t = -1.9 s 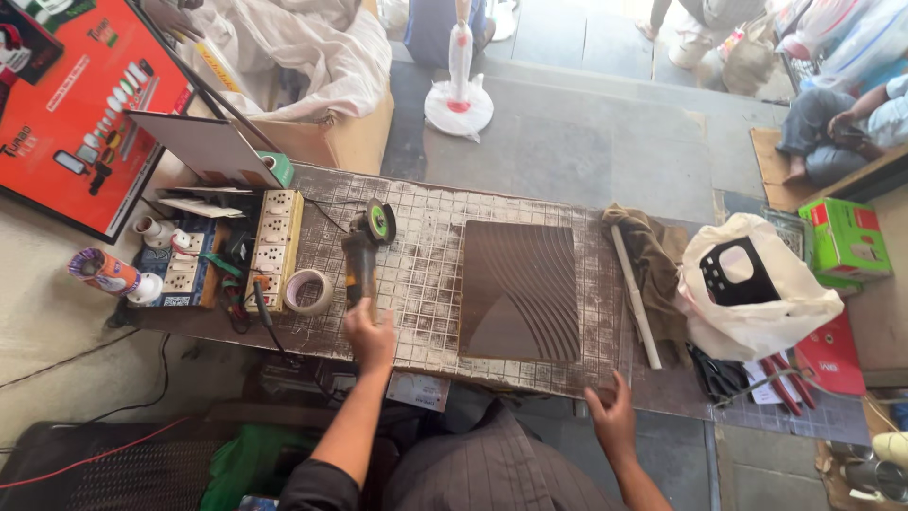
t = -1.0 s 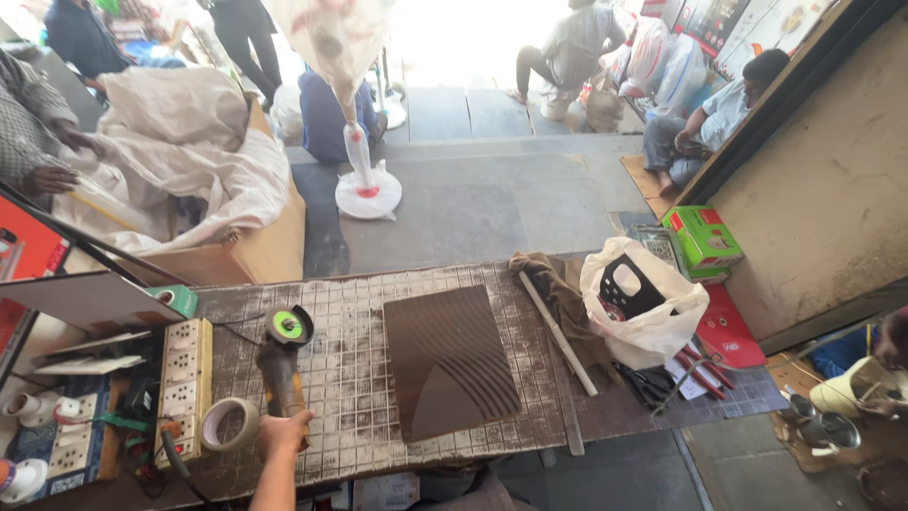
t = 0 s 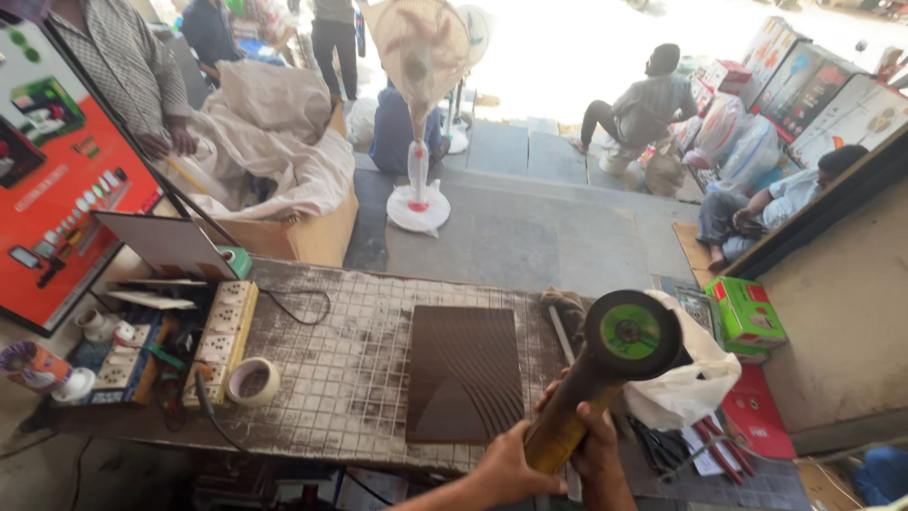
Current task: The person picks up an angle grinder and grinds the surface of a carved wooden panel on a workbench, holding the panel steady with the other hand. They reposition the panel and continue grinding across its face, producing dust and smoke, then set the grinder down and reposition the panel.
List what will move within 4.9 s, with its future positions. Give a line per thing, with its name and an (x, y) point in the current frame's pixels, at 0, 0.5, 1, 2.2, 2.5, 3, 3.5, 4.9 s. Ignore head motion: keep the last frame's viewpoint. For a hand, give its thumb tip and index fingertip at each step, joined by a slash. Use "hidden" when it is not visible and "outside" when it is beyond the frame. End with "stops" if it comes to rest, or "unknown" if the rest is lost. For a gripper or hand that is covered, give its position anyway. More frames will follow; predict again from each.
yellow angle grinder with green disc: (590, 386) (601, 382) (587, 393) (577, 375) (584, 399) (585, 395) (562, 379) (582, 365)
left hand: (561, 489)/(536, 432) (551, 472)/(535, 433) (519, 470)/(523, 442) (534, 465)/(531, 420) (544, 483)/(547, 444) (546, 490)/(555, 442) (538, 476)/(536, 418) (551, 452)/(536, 396)
right hand: (584, 407)/(562, 369) (598, 407)/(570, 369) (586, 407)/(562, 376) (573, 385)/(556, 370) (579, 399)/(552, 401) (576, 407)/(562, 383) (558, 390)/(539, 372) (575, 385)/(553, 359)

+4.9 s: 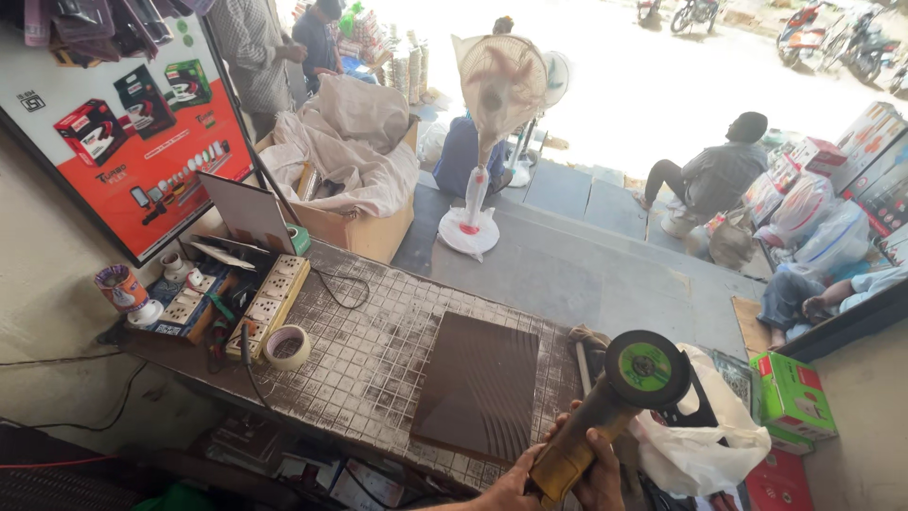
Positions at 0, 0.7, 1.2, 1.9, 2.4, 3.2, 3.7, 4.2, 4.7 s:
yellow angle grinder with green disc: (603, 417) (590, 432) (581, 441) (570, 438) (586, 446) (577, 445) (569, 430) (571, 437) (576, 439)
left hand: (556, 498)/(551, 438) (534, 510)/(531, 459) outside/(526, 462) outside/(538, 484) outside/(552, 500) outside/(555, 493) outside/(544, 488) outside/(545, 493) outside/(546, 488)
right hand: (592, 434)/(575, 404) (585, 443)/(564, 419) (566, 450)/(557, 422) (552, 448)/(547, 443) (562, 444)/(562, 446) (563, 441)/(555, 442) (556, 438)/(549, 435) (555, 448)/(548, 443) (559, 452)/(549, 443)

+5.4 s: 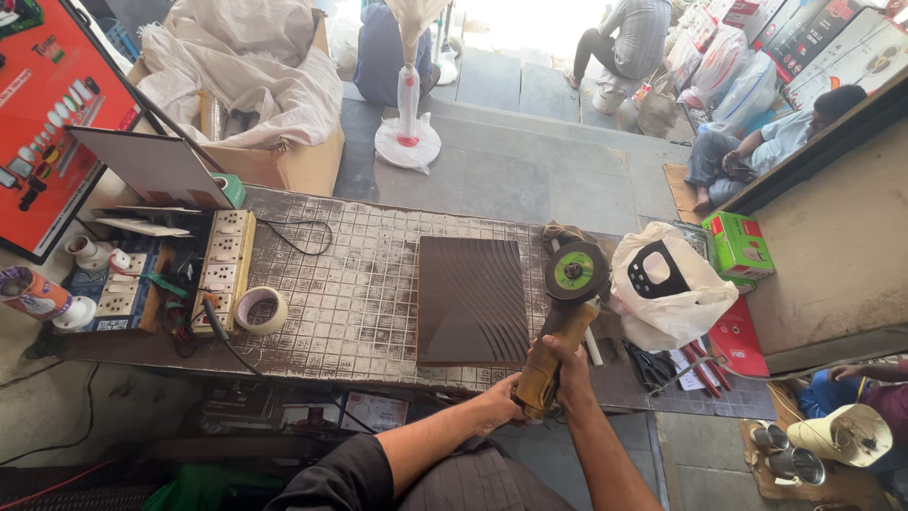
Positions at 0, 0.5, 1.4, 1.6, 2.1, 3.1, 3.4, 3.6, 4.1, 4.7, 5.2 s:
yellow angle grinder with green disc: (562, 326) (562, 333) (556, 331) (556, 333) (553, 334) (558, 329) (556, 329) (555, 325) (550, 331) (581, 336) (578, 355)
left hand: (538, 415)/(541, 377) (538, 418)/(539, 380) (535, 418)/(538, 382) (531, 419)/(536, 383) (531, 419)/(531, 384) (552, 405)/(549, 396) (550, 407)/(548, 384) (550, 401)/(548, 360) (543, 409)/(535, 381) (480, 377)/(473, 364) (428, 333)/(401, 314)
right hand: (550, 340)/(541, 339) (549, 345)/(542, 343) (542, 344)/(539, 340) (542, 344)/(539, 341) (539, 346)/(534, 345) (543, 342)/(541, 341) (543, 344)/(534, 345) (544, 336)/(532, 337) (536, 348)/(522, 348) (563, 350)/(568, 343) (560, 372)/(566, 365)

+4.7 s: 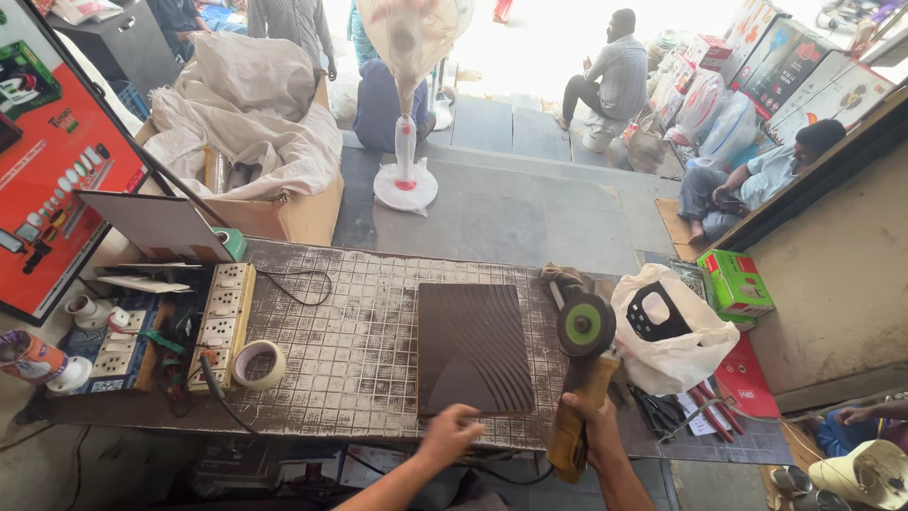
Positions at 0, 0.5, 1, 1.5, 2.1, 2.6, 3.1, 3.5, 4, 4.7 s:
yellow angle grinder with green disc: (585, 380) (583, 400) (579, 416) (572, 445) (566, 449) (564, 449) (565, 450) (565, 447) (564, 437) (561, 420)
left hand: (483, 427)/(476, 413) (428, 381)/(401, 363) (458, 372)/(427, 333) (468, 379)/(424, 344) stops
right hand: (568, 396)/(572, 388) (566, 420)/(571, 412) (560, 437)/(572, 423) (554, 472)/(571, 454) (548, 474)/(567, 457) (546, 474)/(564, 456) (547, 475)/(563, 458) (547, 473)/(565, 458) (546, 463)/(565, 447) (543, 446)/(560, 432)

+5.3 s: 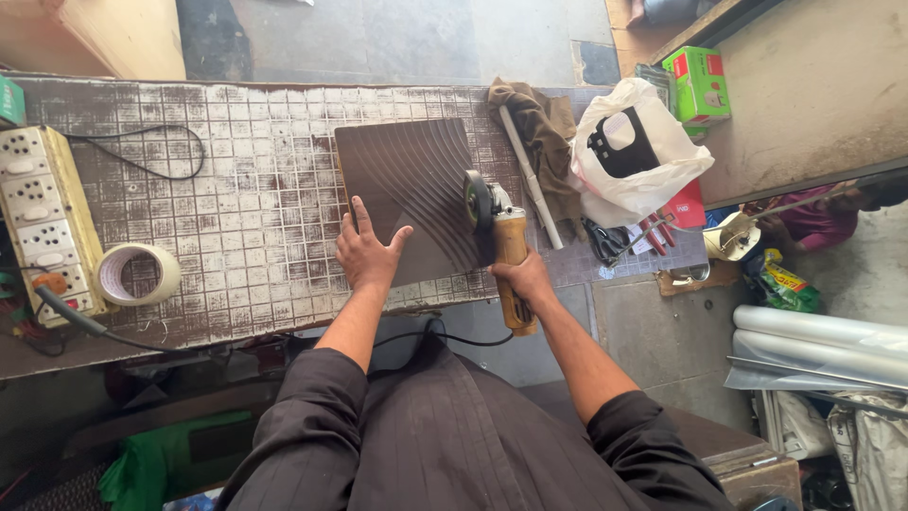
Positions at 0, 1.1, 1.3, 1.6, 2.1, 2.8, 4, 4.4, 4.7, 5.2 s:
yellow angle grinder with green disc: (508, 243) (515, 252) (516, 254) (515, 256) (513, 253) (513, 249) (515, 248) (519, 261) stops
left hand: (412, 230)/(354, 197) (427, 287)/(402, 218) (423, 288)/(406, 217) (422, 285)/(405, 215) stops
right hand: (491, 270)/(505, 253) (498, 279)/(513, 261) (499, 284)/(512, 265) (498, 284)/(511, 265) (497, 281)/(512, 263) (497, 277)/(511, 261) (499, 277)/(513, 260) (504, 289)/(518, 270) stops

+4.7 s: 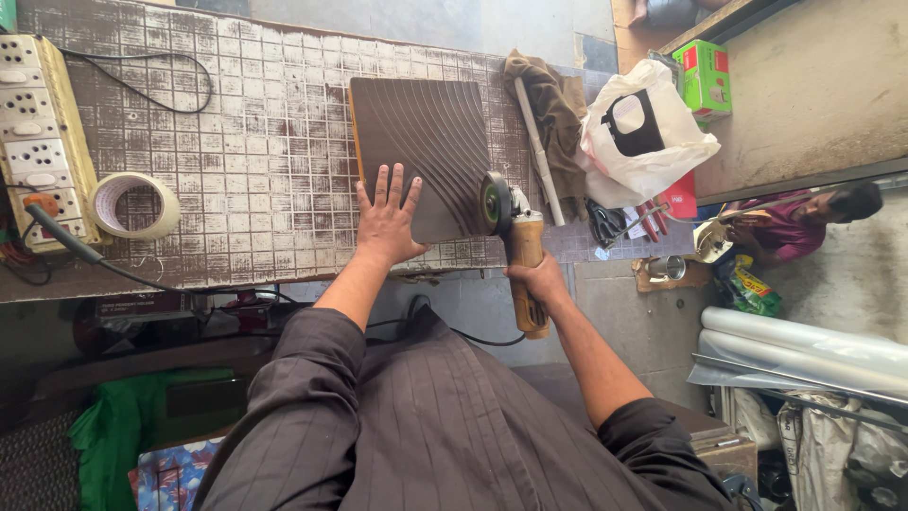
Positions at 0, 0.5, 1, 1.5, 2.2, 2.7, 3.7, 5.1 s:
yellow angle grinder with green disc: (524, 246) (521, 241) (520, 224) (517, 217) (515, 216) (517, 224) (523, 236) (520, 219)
right hand: (507, 271)/(517, 257) (505, 266)/(517, 252) (501, 248)/(515, 235) (500, 242)/(512, 228) (498, 242)/(512, 229) (501, 251)/(514, 237) (506, 263)/(519, 250) (501, 244)/(514, 230)

